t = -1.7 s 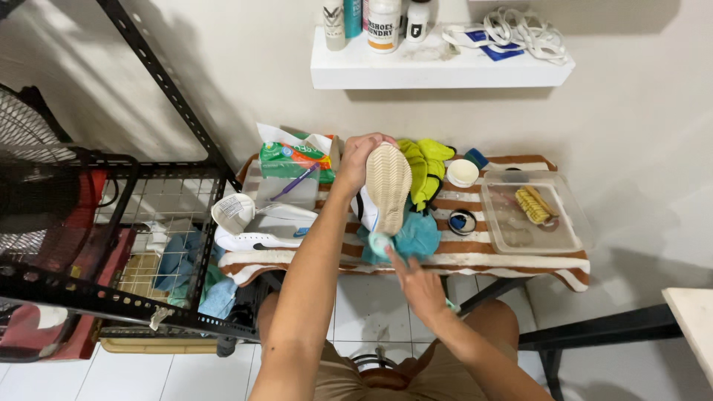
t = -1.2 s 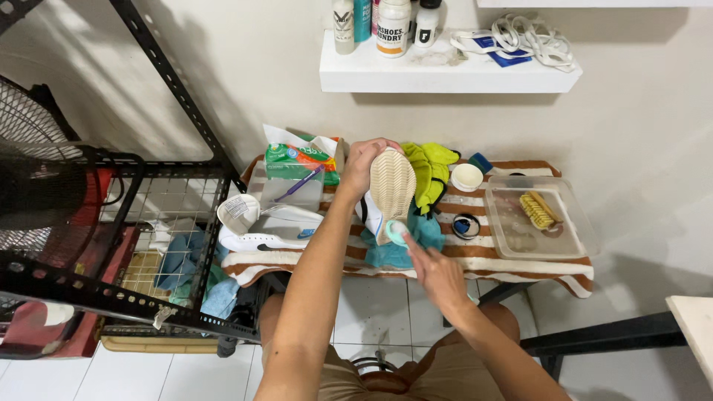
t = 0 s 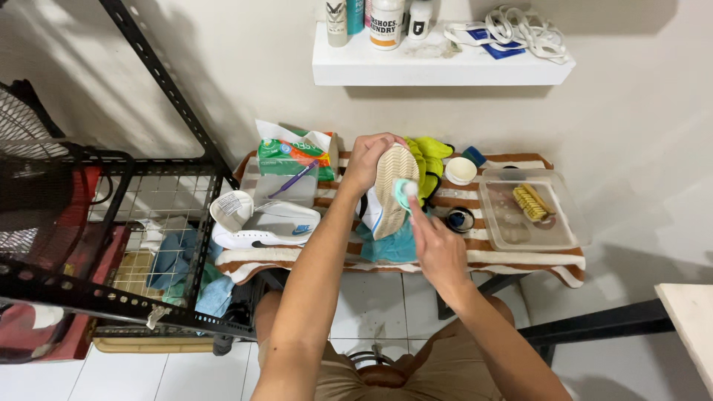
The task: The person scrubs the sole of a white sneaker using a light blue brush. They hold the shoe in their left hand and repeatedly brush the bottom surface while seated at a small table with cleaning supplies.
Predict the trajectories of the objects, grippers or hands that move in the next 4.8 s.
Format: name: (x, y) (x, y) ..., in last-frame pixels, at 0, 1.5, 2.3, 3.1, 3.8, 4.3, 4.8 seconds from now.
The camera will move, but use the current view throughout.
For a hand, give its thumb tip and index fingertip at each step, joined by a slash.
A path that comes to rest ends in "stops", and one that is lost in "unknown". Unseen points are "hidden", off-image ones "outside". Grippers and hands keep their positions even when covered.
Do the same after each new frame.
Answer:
light blue long-handled brush: (417, 215) (416, 213) (412, 204) (401, 226) (407, 230) (416, 200) (408, 222)
right hand: (415, 223)/(408, 199) (414, 224)/(407, 197) (411, 214)/(404, 186) (403, 237)/(390, 212) (405, 238)/(395, 217) (411, 209)/(415, 183) (401, 227)/(410, 198)

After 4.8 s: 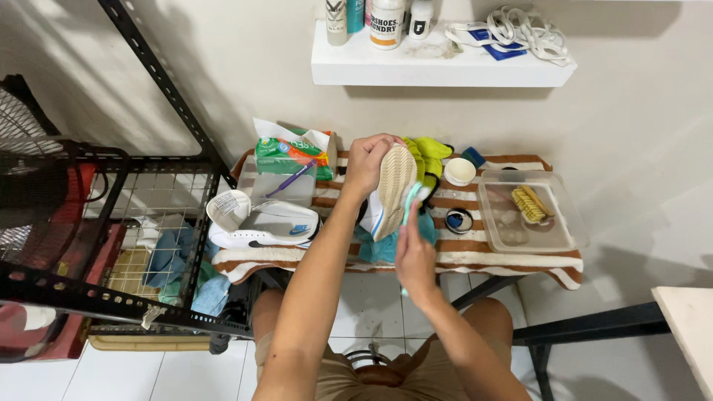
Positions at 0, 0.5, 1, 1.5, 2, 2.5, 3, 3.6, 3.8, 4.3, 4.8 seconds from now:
left hand: (393, 140)/(407, 142) (382, 144)/(394, 143) (386, 146)/(396, 144) (382, 144)/(393, 142) (376, 144)/(387, 142) (375, 143)/(387, 142) (378, 146)/(389, 144) (380, 147)/(391, 145) (373, 147)/(385, 144) stops
right hand: (399, 229)/(409, 200) (404, 239)/(415, 214) (402, 233)/(409, 209) (405, 225)/(409, 203) (400, 247)/(406, 215) (398, 238)/(409, 212) (405, 231)/(409, 205) (404, 222)/(413, 197) (395, 248)/(403, 216) (389, 249)/(389, 234) (397, 222)/(406, 199)

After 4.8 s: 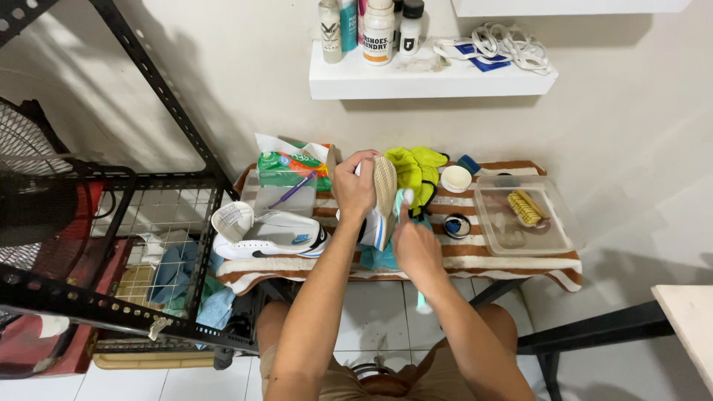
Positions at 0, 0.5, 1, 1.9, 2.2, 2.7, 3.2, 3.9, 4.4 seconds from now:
light blue long-handled brush: (403, 225) (398, 241) (404, 222) (403, 212) (399, 222) (400, 229) (396, 236) (400, 225) (395, 231)
right hand: (395, 229)/(404, 207) (387, 252)/(396, 230) (393, 230)/(403, 203) (385, 217)/(393, 218) (388, 229)/(395, 206) (387, 240)/(396, 210) (383, 245)/(392, 218) (390, 232)/(400, 205) (386, 240)/(395, 215)

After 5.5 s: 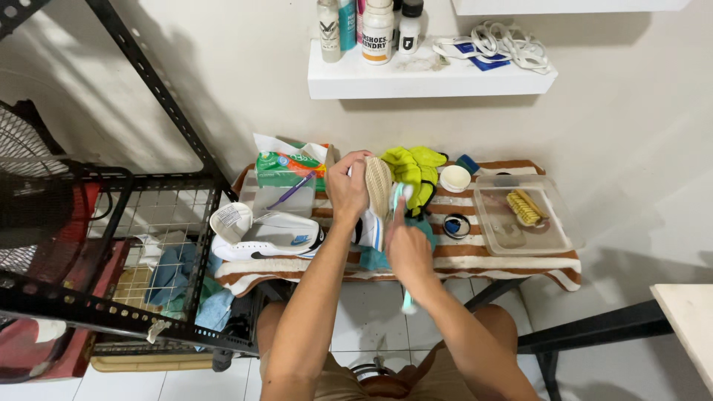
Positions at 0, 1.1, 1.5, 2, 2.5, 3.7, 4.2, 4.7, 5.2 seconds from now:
light blue long-handled brush: (399, 219) (530, 222) (528, 225) (532, 232) (596, 187) (402, 224) (400, 231) stops
left hand: (362, 159)/(374, 154) (369, 154)/(378, 159) (364, 161)/(379, 167) (378, 155)/(389, 164) (374, 151)/(386, 160) (369, 157)/(383, 157) (368, 161)/(380, 159) stops
right hand: (389, 228)/(401, 200) (540, 232)/(529, 222) (527, 226)/(515, 210) (525, 230)/(518, 215) (586, 189)/(597, 163) (399, 236)/(401, 205) (392, 246)/(398, 213) (395, 244)/(396, 217) (392, 249)/(395, 223)

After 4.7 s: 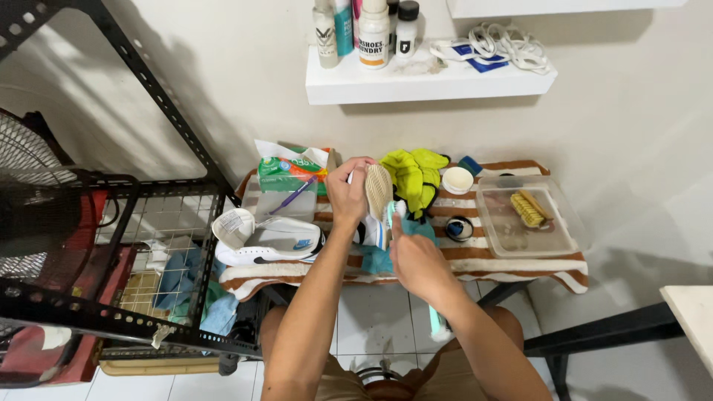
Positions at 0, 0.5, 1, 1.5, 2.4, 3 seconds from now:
light blue long-handled brush: (398, 237) (398, 238) (399, 227) (400, 225) (398, 229) (401, 221)
right hand: (395, 246)/(396, 219) (392, 251)/(395, 225) (391, 243)/(395, 219) (395, 241)/(399, 208) (391, 245)/(397, 213) (391, 228)/(398, 224)

